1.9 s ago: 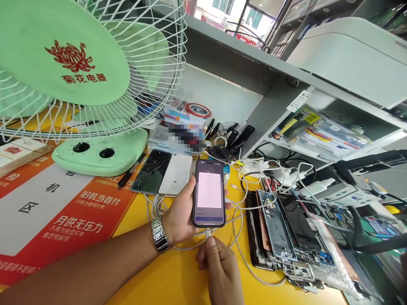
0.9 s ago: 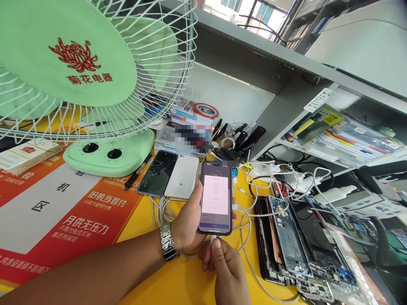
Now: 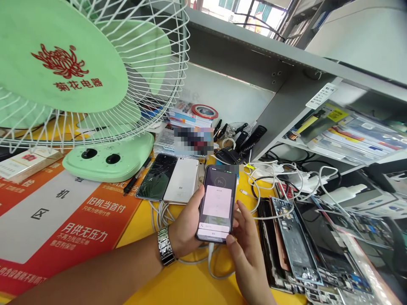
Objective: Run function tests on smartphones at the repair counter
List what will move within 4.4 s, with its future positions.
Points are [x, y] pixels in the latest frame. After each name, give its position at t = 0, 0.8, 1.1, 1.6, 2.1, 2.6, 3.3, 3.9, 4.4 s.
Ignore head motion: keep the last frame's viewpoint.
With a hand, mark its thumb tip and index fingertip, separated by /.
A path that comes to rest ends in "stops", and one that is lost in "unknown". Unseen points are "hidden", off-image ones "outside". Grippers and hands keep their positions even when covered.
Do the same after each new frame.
smartphone in dark case: [217, 204] [219, 208] [218, 208] [222, 207] [224, 212] [225, 210] stops
left hand: [205, 186]/[237, 199] [210, 188]/[239, 202] [210, 188]/[238, 202] [213, 192]/[236, 196] [215, 194]/[233, 201] [224, 216]/[226, 201] [222, 204]/[224, 196] [223, 225]/[225, 195] [231, 230]/[226, 198]
right hand: [228, 235]/[237, 206] [230, 234]/[237, 208] [228, 234]/[237, 208] [245, 219]/[255, 200] unknown

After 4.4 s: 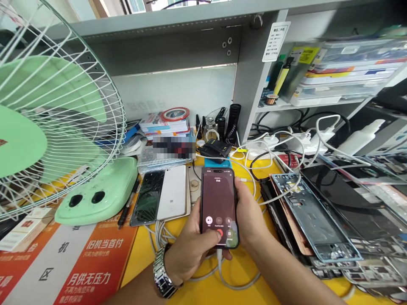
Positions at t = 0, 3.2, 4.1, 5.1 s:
left hand: [226, 232]/[218, 196] [213, 215]/[209, 191] [215, 234]/[215, 194] [220, 249]/[219, 196]

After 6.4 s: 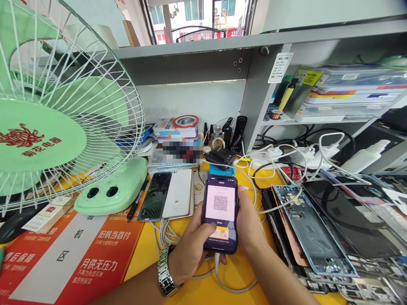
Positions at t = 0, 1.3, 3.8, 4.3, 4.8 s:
smartphone in dark case: [220, 213] [228, 223] [168, 189] [101, 233] [40, 273]
white charging cable: [219, 277] [219, 277] hidden hidden [243, 187]
left hand: [218, 223]/[218, 200] [222, 236]/[224, 206] [140, 182]/[180, 182] unknown
right hand: [239, 184]/[217, 198] [231, 186]/[231, 180] unknown

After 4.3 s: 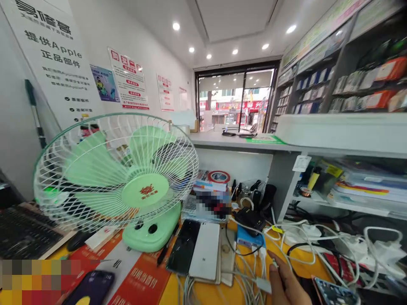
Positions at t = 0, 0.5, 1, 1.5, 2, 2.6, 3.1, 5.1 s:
smartphone in dark case: [142, 271] [81, 297] [90, 292] [90, 295] [98, 284] [97, 286] [96, 288] hidden
white charging cable: hidden [274, 267] [275, 268] [273, 266] [274, 267] [275, 270] [271, 270] [255, 287]

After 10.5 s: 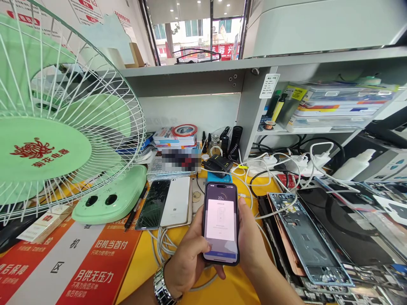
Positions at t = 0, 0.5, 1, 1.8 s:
smartphone in dark case: [221, 223] [226, 233] [237, 258] [224, 224]
left hand: [212, 247]/[214, 201] [219, 251]/[222, 209] [230, 280]/[241, 228] [212, 243]/[220, 205]
right hand: [236, 199]/[214, 209] [232, 207]/[239, 175] [241, 200]/[250, 223] [240, 196]/[217, 205]

